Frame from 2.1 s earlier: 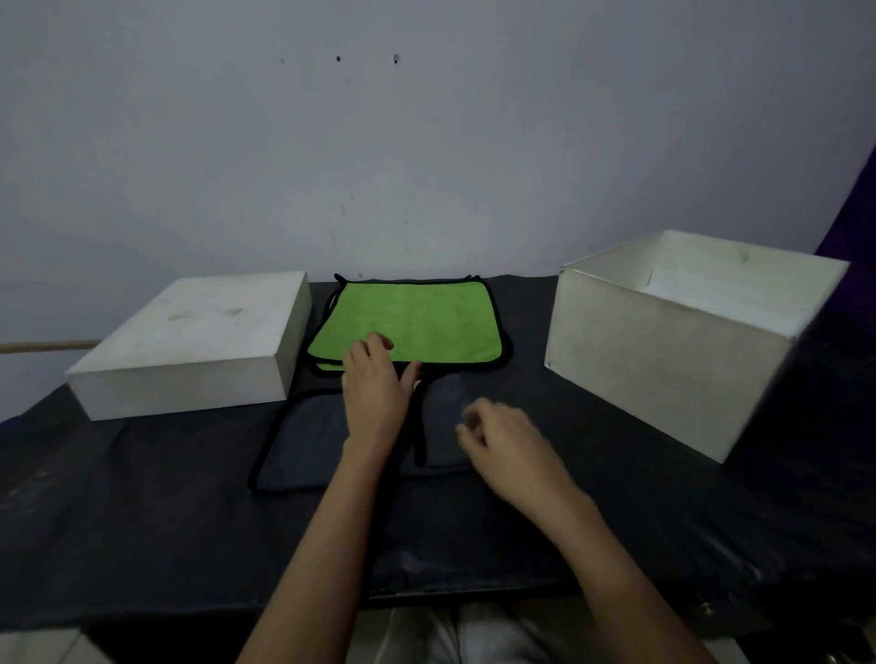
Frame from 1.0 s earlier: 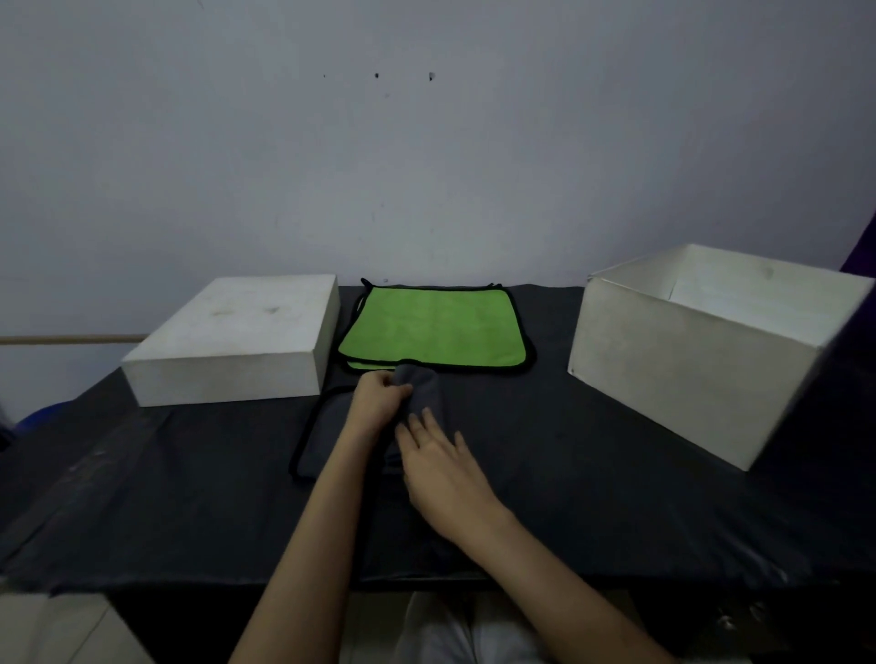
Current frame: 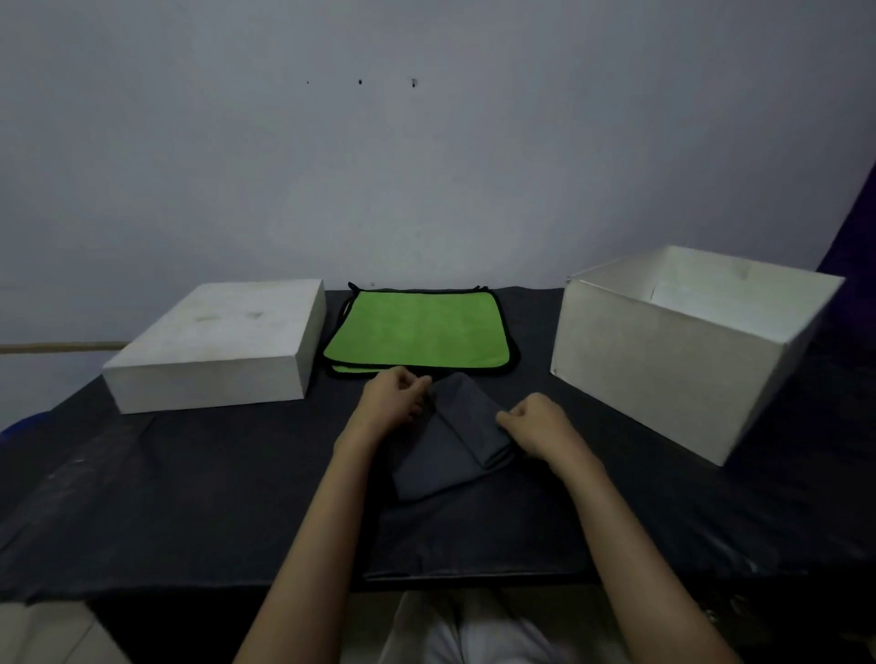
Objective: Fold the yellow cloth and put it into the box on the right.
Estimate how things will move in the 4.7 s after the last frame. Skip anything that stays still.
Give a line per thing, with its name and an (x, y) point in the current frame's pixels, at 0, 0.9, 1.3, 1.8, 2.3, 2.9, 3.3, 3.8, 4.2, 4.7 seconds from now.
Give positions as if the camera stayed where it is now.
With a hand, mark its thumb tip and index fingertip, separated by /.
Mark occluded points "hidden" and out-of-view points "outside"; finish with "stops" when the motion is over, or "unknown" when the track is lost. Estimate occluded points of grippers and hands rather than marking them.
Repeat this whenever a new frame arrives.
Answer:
dark gray cloth with black trim: (441, 435) (397, 424) (400, 432) (413, 443) (498, 376) (714, 236) (709, 299) (699, 313) (701, 315) (690, 303)
left hand: (427, 376)/(423, 394) (381, 397)/(373, 409) (382, 402)/(352, 419) (387, 411)/(351, 429) (464, 322)/(474, 344) (675, 220)/(673, 219) (682, 274)/(682, 275) (672, 289)/(665, 268) (676, 289)/(682, 283) (660, 279)/(671, 281)
right hand: (492, 416)/(517, 427) (400, 472)/(383, 422) (360, 497)/(369, 442) (397, 424)/(404, 429) (506, 349)/(491, 365) (772, 225)/(749, 233) (749, 302)/(745, 302) (733, 303)/(726, 306) (734, 308)/(733, 302) (723, 303)/(706, 304)

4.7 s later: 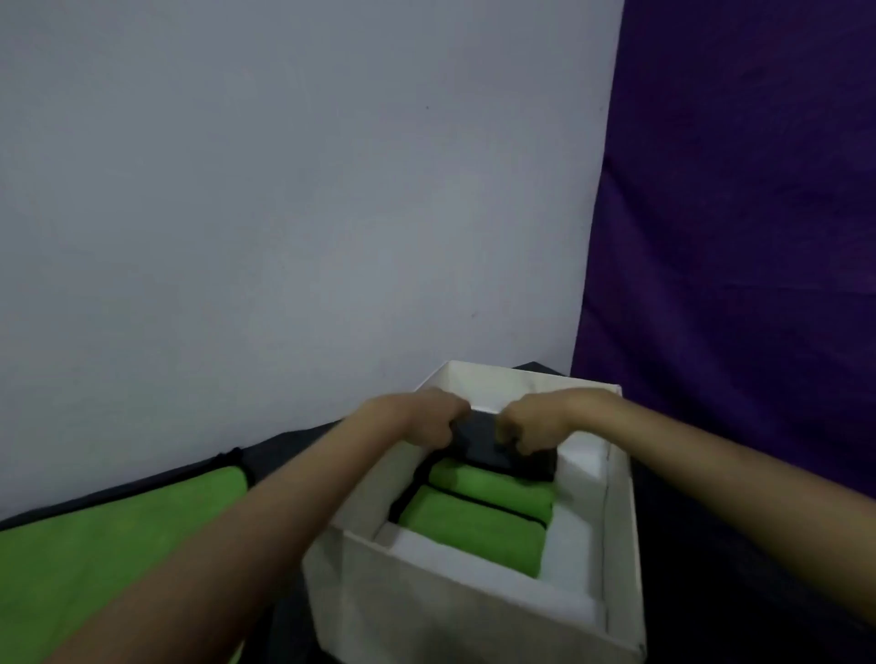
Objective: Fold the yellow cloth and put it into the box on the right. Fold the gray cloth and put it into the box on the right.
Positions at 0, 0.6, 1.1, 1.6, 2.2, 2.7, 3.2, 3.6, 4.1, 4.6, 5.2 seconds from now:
green and gray cloth with black trim: (89, 561) (89, 561) (102, 581) (89, 531) outside outside outside outside outside outside outside
left hand: (444, 426)/(459, 417) outside outside outside unknown
right hand: (520, 445)/(502, 441) outside (193, 646)/(206, 632) (206, 504)/(206, 498) outside outside outside outside outside outside unknown

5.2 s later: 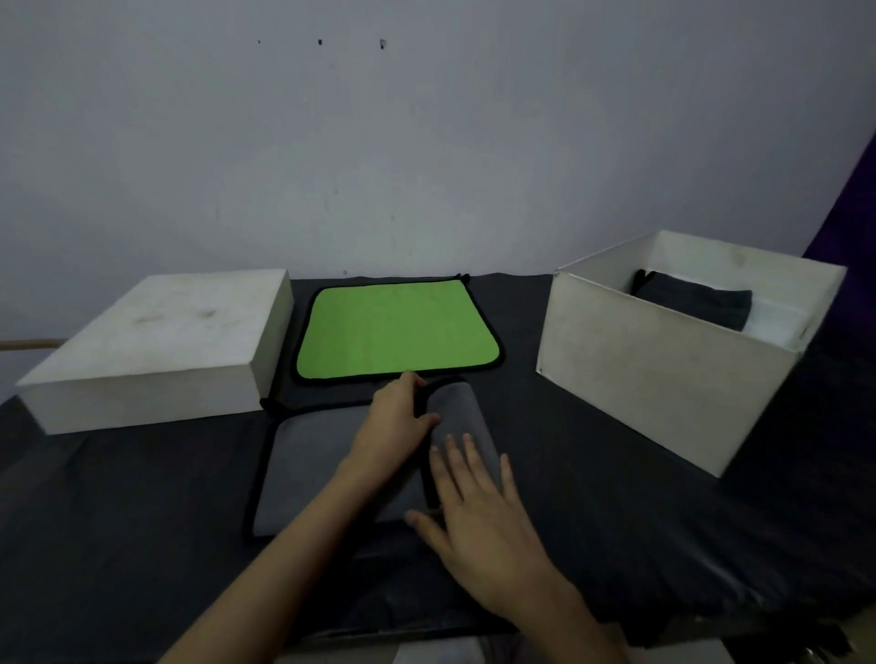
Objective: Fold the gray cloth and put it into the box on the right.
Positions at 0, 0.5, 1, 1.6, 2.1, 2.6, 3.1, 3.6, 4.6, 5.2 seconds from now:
green and gray cloth with black trim: (405, 465) (399, 469) (365, 449) (367, 455) (365, 462) (309, 451) (307, 459) (352, 450) (702, 249) (640, 365)
left hand: (436, 410)/(417, 380) (436, 413)/(437, 406) (384, 391)/(386, 413) (380, 415)/(339, 401) (368, 396)/(340, 390) (318, 383)/(295, 426) (309, 425)/(271, 412) (327, 401)/(300, 431) (639, 240)/(656, 241) (602, 344)/(601, 329)
right hand: (410, 493)/(437, 440) (467, 465)/(504, 461) (398, 496)/(363, 423) (346, 513)/(359, 472) (406, 456)/(431, 447) (326, 552)/(306, 479) (278, 481)/(324, 460) (343, 447)/(349, 462) (722, 256)/(707, 269) (663, 370)/(681, 369)

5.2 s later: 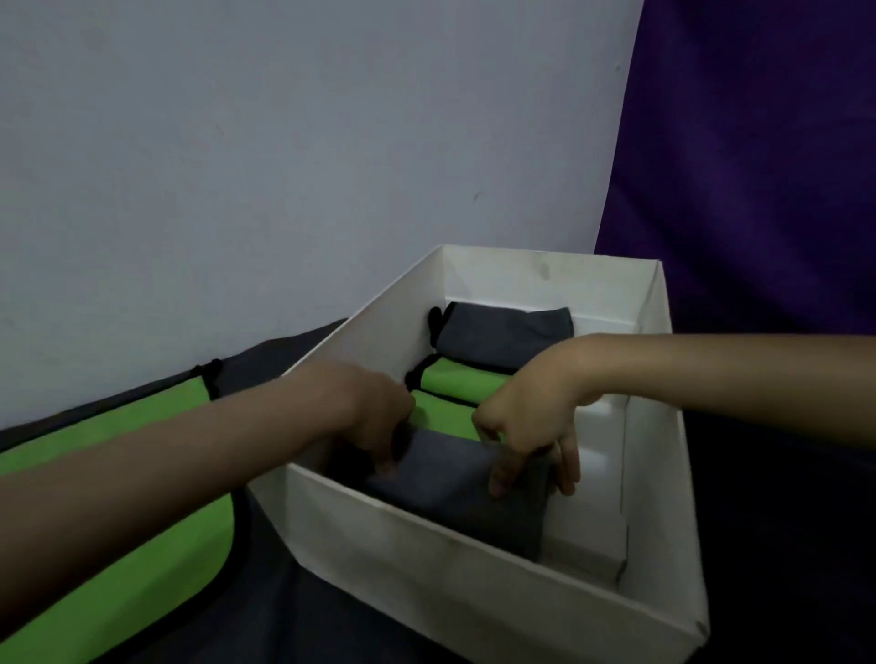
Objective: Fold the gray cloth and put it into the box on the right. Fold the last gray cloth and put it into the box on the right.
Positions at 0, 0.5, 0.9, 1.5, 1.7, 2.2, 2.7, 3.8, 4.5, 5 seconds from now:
green and gray cloth with black trim: (130, 548) (130, 548) (130, 548) (58, 531) (52, 523) outside outside outside outside outside
left hand: (397, 465)/(401, 419) (398, 448)/(415, 379) (258, 375)/(237, 367) outside outside unknown
right hand: (490, 492)/(514, 473) (478, 485)/(546, 463) (359, 372)/(420, 352) (168, 605)/(172, 566) (184, 568)/(196, 555) outside outside (219, 564)/(220, 538) outside/(199, 584) outside/(315, 643)

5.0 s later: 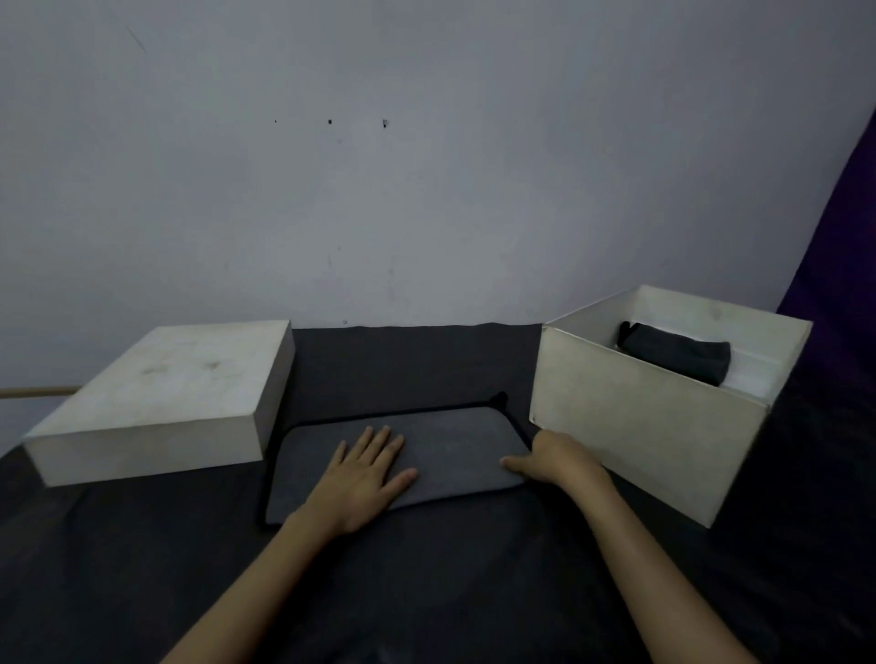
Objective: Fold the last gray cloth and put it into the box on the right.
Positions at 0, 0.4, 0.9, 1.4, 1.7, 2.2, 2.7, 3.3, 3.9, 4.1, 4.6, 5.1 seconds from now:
green and gray cloth with black trim: (418, 456) (396, 466) (398, 457) (414, 462) (392, 454) (392, 455) (399, 450) (381, 462) (329, 461) (333, 480) (411, 478) (742, 267)
left hand: (417, 476)/(403, 428) (403, 390)/(410, 415) (417, 441)/(387, 414) (408, 416)/(401, 408) (383, 403)/(400, 433) (399, 414)/(376, 404) (401, 424)/(369, 408) (366, 401)/(376, 426) (337, 443)/(296, 448) (339, 443)/(295, 445) (386, 435)/(389, 436) (637, 315)/(621, 328)
right hand: (501, 458)/(533, 457) (439, 455)/(436, 435) (413, 490)/(423, 479) (467, 449)/(481, 448) (426, 461)/(413, 431) (425, 485)/(395, 425) (425, 508)/(400, 452) (404, 460)/(426, 432) (322, 506)/(319, 485) (339, 486)/(369, 498) (440, 442)/(420, 435) (711, 276)/(672, 282)

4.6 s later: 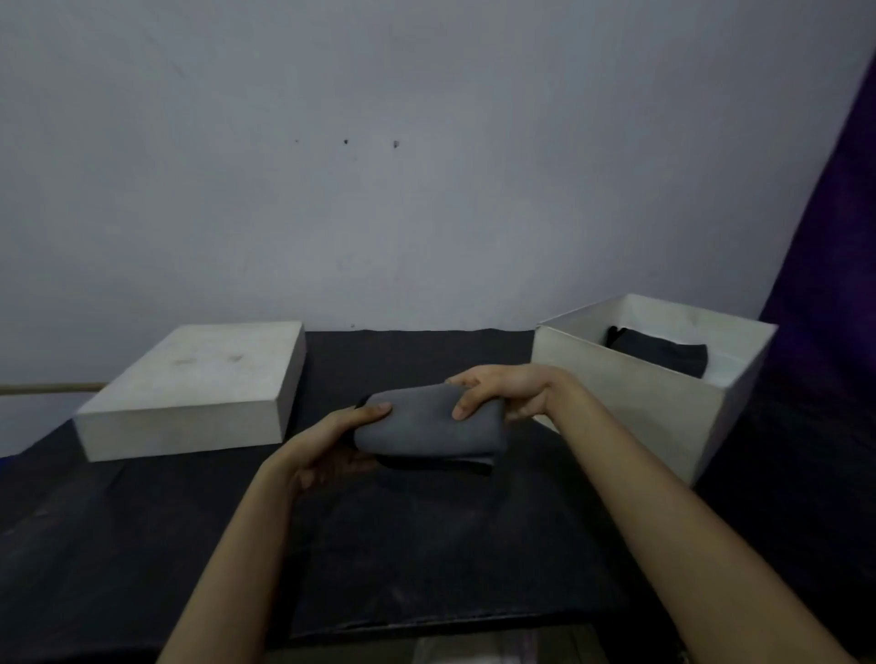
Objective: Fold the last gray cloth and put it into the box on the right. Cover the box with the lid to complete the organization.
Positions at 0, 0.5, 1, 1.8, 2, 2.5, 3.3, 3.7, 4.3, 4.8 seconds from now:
green and gray cloth with black trim: (431, 423) (689, 260) (710, 353) (714, 359) (701, 365) hidden hidden hidden (696, 368) hidden
white box lid: (205, 382) (205, 382) (205, 382) (205, 382) (205, 382) (205, 382) (214, 373) (257, 383) (372, 270) (630, 253)
left hand: (403, 405)/(402, 416) (620, 311)/(606, 323) (680, 396)/(676, 386) (690, 381)/(705, 394) (672, 368)/(690, 382) (501, 296)/(513, 299) (143, 384)/(89, 421) (204, 383)/(205, 397) (304, 260)/(319, 263) (549, 214)/(561, 229)
right hand: (448, 418)/(431, 412) (681, 277)/(651, 284) (719, 360)/(721, 364) (712, 354)/(700, 363) (719, 385)/(710, 397) (522, 296)/(505, 305) (279, 370)/(296, 378) (313, 368)/(319, 380) (425, 290)/(429, 278) (645, 282)/(681, 245)

